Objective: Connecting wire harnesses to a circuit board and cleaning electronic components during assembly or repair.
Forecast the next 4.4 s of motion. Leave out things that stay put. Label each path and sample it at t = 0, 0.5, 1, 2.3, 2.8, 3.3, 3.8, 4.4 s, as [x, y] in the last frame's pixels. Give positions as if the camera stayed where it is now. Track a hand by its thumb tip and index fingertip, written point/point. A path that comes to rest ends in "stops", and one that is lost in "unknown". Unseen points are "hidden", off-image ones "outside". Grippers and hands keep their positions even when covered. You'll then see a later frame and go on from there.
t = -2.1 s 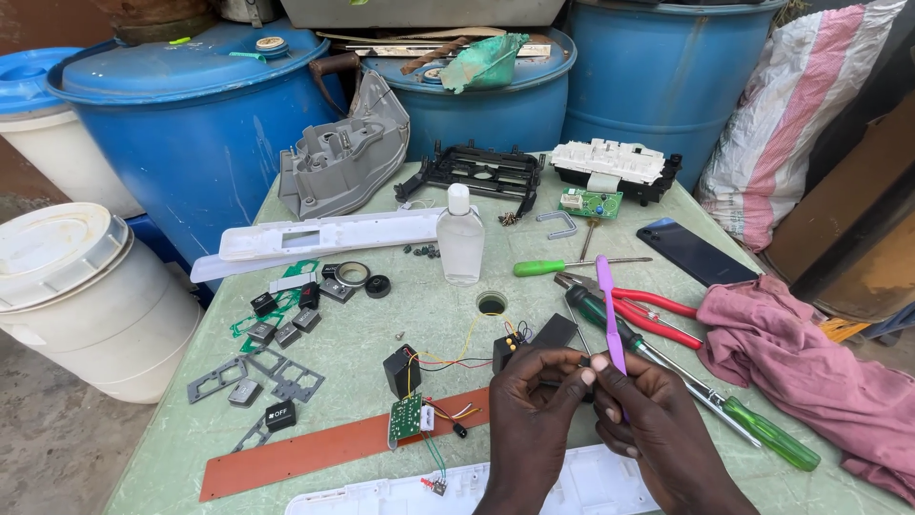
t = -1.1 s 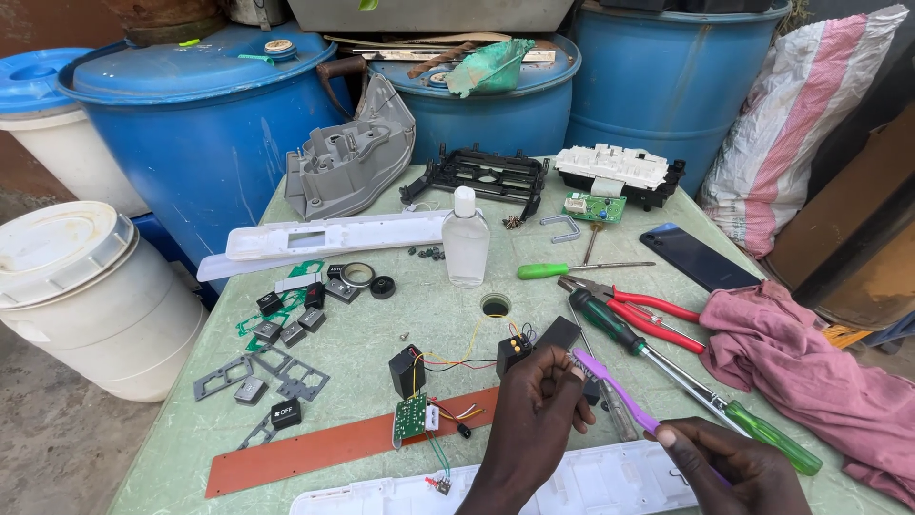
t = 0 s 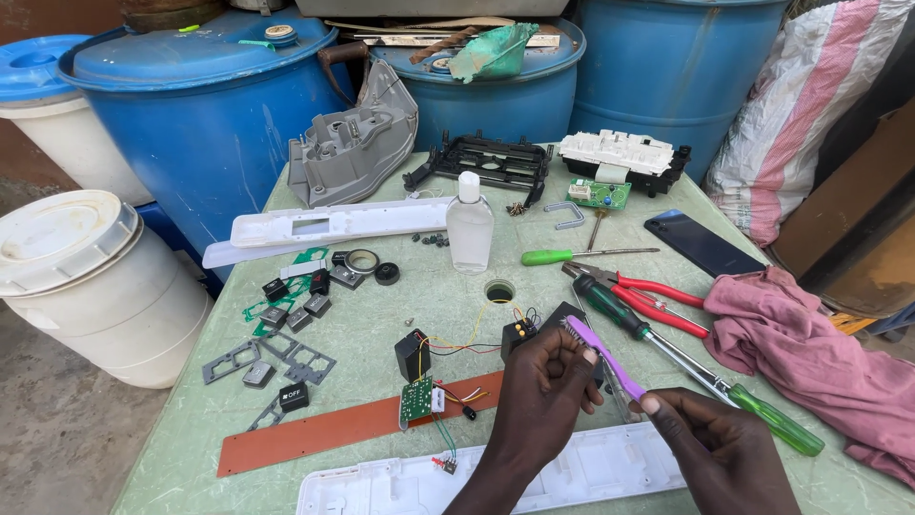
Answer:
purple toothbrush: [618, 369] [642, 370] [617, 373] [629, 390] [627, 393] [630, 389] [623, 389] [631, 385]
tiny dark component: [588, 346] [570, 327] [572, 344] [583, 352] [581, 352] [601, 366] [594, 362] [595, 358]
left hand: [589, 349]/[588, 366] [567, 335]/[563, 345] [581, 349]/[573, 357] [590, 359]/[584, 371] [585, 355]/[582, 368] [601, 366]/[595, 379] [602, 360]/[594, 379] [596, 359]/[594, 372]
right hand: [646, 409]/[635, 425] [667, 399]/[651, 396] [649, 407]/[626, 408] [659, 429]/[644, 446] [653, 425]/[634, 439] [655, 422]/[642, 442] [650, 425]/[637, 442] [660, 429]/[643, 443]

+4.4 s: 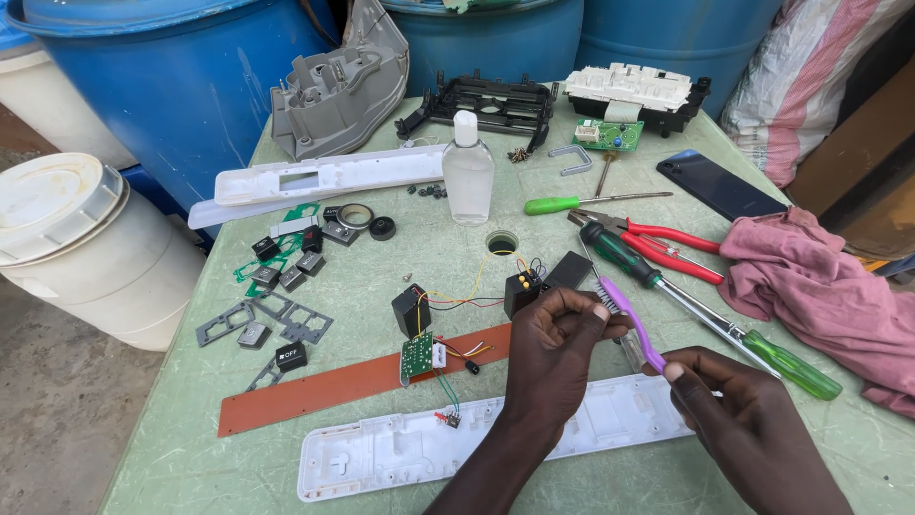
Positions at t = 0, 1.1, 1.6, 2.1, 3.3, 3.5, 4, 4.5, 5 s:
purple toothbrush: [640, 332] [604, 255] [622, 322] stops
tiny dark component: [603, 305] [582, 287] [576, 284] [583, 294] [574, 288] [569, 285] hidden hidden hidden
left hand: [604, 306]/[602, 319] [575, 288]/[582, 296] [583, 291]/[583, 295] [580, 291]/[593, 315] [571, 295]/[575, 297] [569, 298]/[569, 301] [512, 246]/[520, 248] [496, 281]/[517, 255] [510, 272]/[513, 289]
right hand: [669, 375]/[651, 390] [615, 280]/[617, 277] [590, 286]/[581, 285] [588, 302]/[580, 299] [586, 306]/[579, 291] [579, 300]/[571, 286] [571, 293]/[568, 282] [526, 289]/[529, 290] [521, 297]/[523, 286]

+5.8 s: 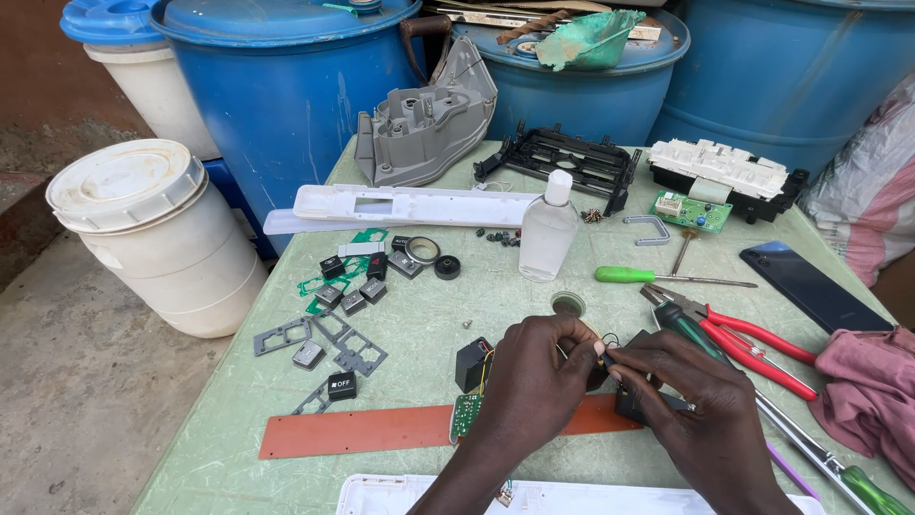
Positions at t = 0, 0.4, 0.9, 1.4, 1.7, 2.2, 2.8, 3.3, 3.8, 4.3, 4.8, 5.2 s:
left hand: [599, 344]/[598, 365] [580, 350]/[593, 336] [582, 368]/[599, 345] [580, 369]/[599, 349] [579, 369]/[602, 353] [584, 369]/[598, 350] [582, 370]/[598, 353] [583, 369]/[595, 339] [571, 402]/[596, 368] [566, 399]/[597, 384] [561, 371]/[576, 320] [488, 375]/[488, 335]
right hand: [620, 379]/[604, 354] [610, 368]/[603, 354] [616, 369]/[603, 353] [620, 373]/[601, 355] [621, 379]/[601, 356] [620, 385]/[603, 365] [623, 390]/[600, 362] [632, 379]/[606, 351] [667, 359]/[654, 320] [698, 345]/[678, 318] [671, 362]/[658, 322] [594, 382]/[575, 316]

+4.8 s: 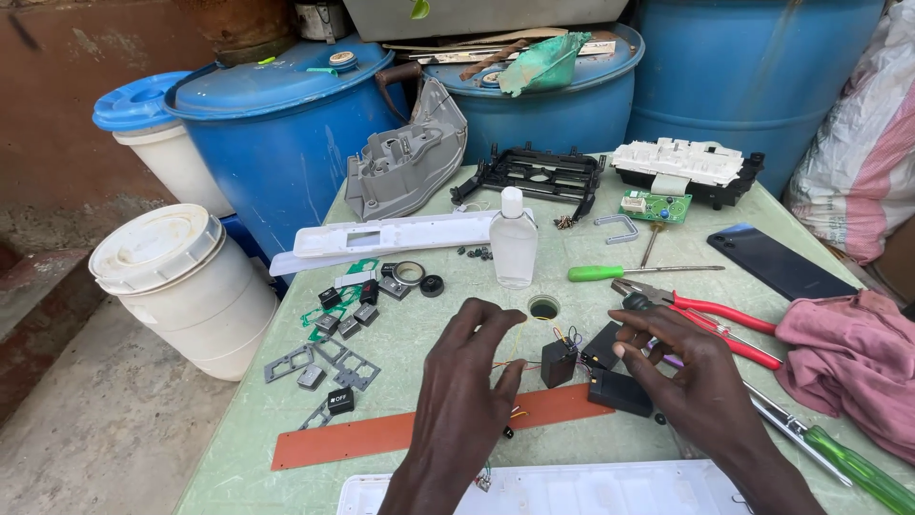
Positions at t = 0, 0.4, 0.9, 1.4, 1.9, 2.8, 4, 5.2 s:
black box battery with yellow terminals: [558, 363] [552, 368] [525, 373] [522, 374] [515, 377] hidden hidden [513, 375]
black box battery with wires: [603, 345] [600, 346] [596, 347] [592, 349] [597, 354] [584, 345] [587, 345] [591, 340]
left hand: [517, 369]/[521, 322] [457, 381]/[454, 345] [449, 366]/[450, 334] [510, 390]/[509, 348] [500, 386]/[507, 377] [556, 364]/[583, 323] [550, 336]/[568, 321] [527, 383]/[545, 309]
right hand: [617, 351]/[605, 315] [557, 377]/[534, 319] [529, 379]/[519, 311] [563, 369]/[550, 289] [624, 360]/[580, 332] [592, 360]/[568, 325] [589, 352]/[572, 332] [579, 355]/[591, 321]

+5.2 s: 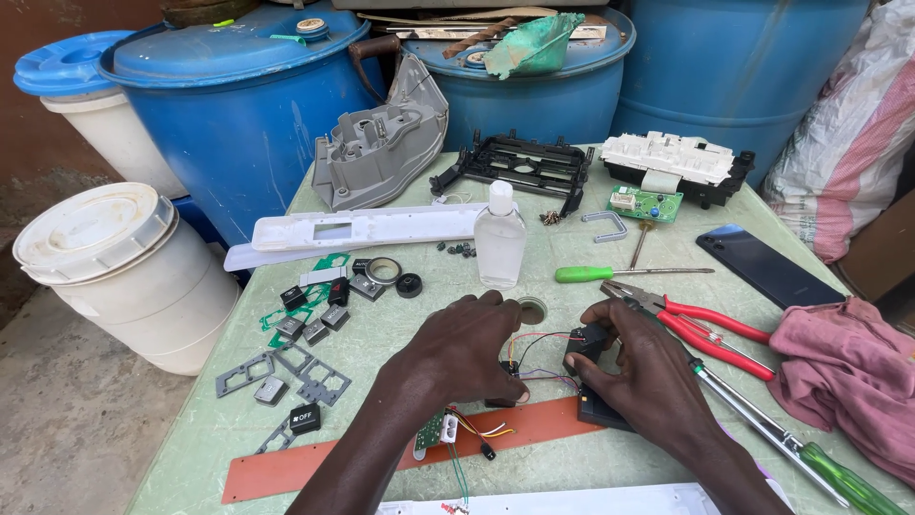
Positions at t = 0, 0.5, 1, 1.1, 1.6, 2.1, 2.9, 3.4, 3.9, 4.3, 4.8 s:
black box battery with yellow terminals: [503, 386] [502, 400] [506, 399] [506, 399] [506, 399] [504, 392] [501, 381] [504, 359] hidden hidden hidden
black box battery with wires: [586, 348] [579, 350] [581, 350] [579, 351] [579, 346] [572, 348] [574, 349] [567, 351] [566, 355] [566, 355] [571, 349]
clear-handled screwdriver: [677, 442] [677, 442] [677, 442] [677, 442] [677, 442] [677, 442] [677, 442] [677, 442] [677, 442] [677, 442] [694, 434]
left hand: [518, 396]/[537, 313] [545, 385]/[533, 345] [543, 346]/[544, 350] [539, 341]/[541, 348] [545, 346]/[541, 335] [533, 345]/[559, 317] [502, 388]/[538, 322] [525, 382]/[540, 324] [577, 351]/[586, 312] [564, 358]/[562, 349] [559, 359]/[554, 338]
right hand: [573, 363]/[586, 327] [584, 365]/[567, 329] [571, 372]/[559, 318] [586, 368]/[557, 321] [572, 362]/[586, 347] [573, 371]/[557, 318] [554, 367]/[579, 341] [541, 375]/[553, 341] [719, 316]/[712, 315] [750, 330]/[735, 331] [633, 375]/[648, 383]

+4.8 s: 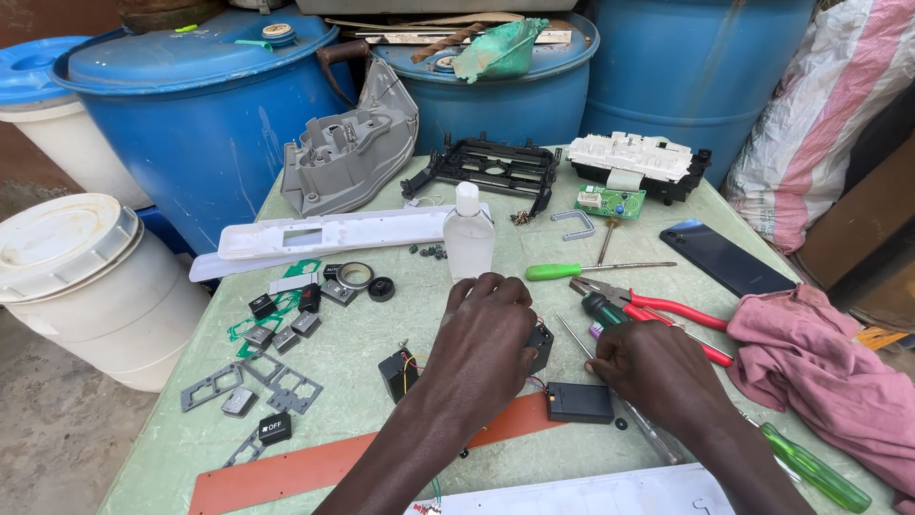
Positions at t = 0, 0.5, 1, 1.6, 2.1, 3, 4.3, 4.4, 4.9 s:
clear-handled screwdriver: [638, 419] [642, 358] [625, 371] [617, 382] [637, 388] [562, 369] [553, 362] stops
left hand: [527, 356]/[521, 335] [531, 353]/[523, 328] [533, 359]/[526, 333] [536, 367]/[534, 332] [541, 364]/[533, 341] [540, 358]/[532, 345] [543, 353]/[530, 353] stops
right hand: [599, 369]/[614, 376] [599, 341]/[594, 351] [567, 346]/[581, 359] [547, 355]/[540, 346] [574, 324]/[573, 362] [574, 376]/[580, 409] [559, 373]/[565, 399] [559, 374]/[564, 401] [551, 368]/[563, 398]

